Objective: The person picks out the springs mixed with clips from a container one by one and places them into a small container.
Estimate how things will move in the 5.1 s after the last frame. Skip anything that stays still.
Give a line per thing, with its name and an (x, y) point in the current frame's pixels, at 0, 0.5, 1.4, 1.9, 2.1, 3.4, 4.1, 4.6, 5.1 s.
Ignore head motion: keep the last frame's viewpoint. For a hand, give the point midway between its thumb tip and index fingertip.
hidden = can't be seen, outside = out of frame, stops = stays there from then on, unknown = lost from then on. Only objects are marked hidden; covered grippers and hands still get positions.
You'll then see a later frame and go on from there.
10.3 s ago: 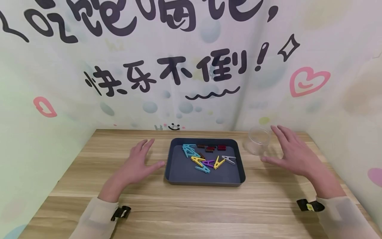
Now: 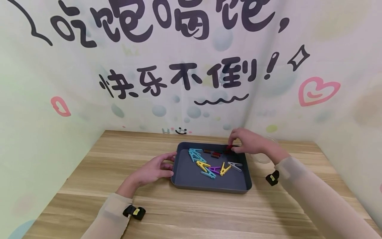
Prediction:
red spring: (229, 148) (235, 142) (252, 137) (264, 138) (268, 139) hidden hidden hidden hidden
right hand: (230, 148) (235, 143) (252, 139) (264, 141) (268, 142) (250, 138) (237, 144) (231, 149) (229, 153)

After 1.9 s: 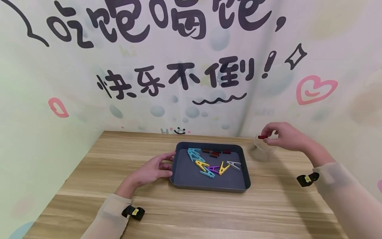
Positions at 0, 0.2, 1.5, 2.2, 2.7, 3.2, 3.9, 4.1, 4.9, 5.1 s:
right hand: (263, 140) (266, 141) (248, 137) (236, 143) (230, 148) (227, 152) (228, 154) (228, 156) (228, 151) (228, 149)

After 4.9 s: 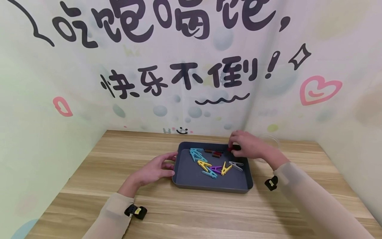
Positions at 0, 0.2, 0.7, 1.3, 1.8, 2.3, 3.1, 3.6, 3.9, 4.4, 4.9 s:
red spring: (231, 149) (232, 148) (234, 144) (247, 140) (258, 139) (268, 139) hidden hidden hidden hidden hidden
right hand: (231, 151) (230, 150) (233, 146) (246, 142) (257, 141) (267, 142) (263, 138) (253, 137) (245, 138) (229, 143) (220, 150)

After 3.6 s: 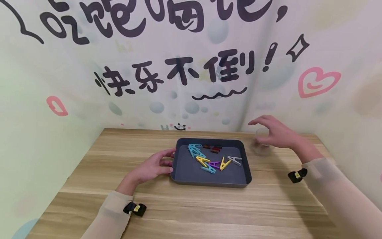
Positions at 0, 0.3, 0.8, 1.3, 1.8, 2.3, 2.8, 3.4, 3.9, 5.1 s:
brown spring: (215, 151) (215, 151) (215, 151) (215, 151) (215, 151) (215, 151) (215, 149) (219, 143) (226, 140) (255, 135)
right hand: (251, 132) (243, 134) (228, 139) (218, 146) (214, 150) (214, 152) (214, 148) (218, 143) (225, 140) (254, 135)

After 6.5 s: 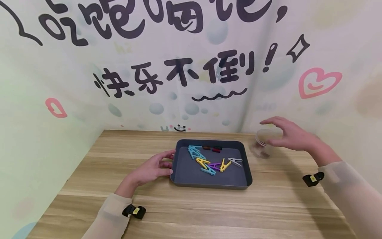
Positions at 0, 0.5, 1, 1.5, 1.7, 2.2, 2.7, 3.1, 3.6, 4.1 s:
right hand: (262, 133) (250, 132) (240, 135) (229, 138) (225, 140) (219, 146) (215, 151) (215, 151) (215, 152) (218, 147)

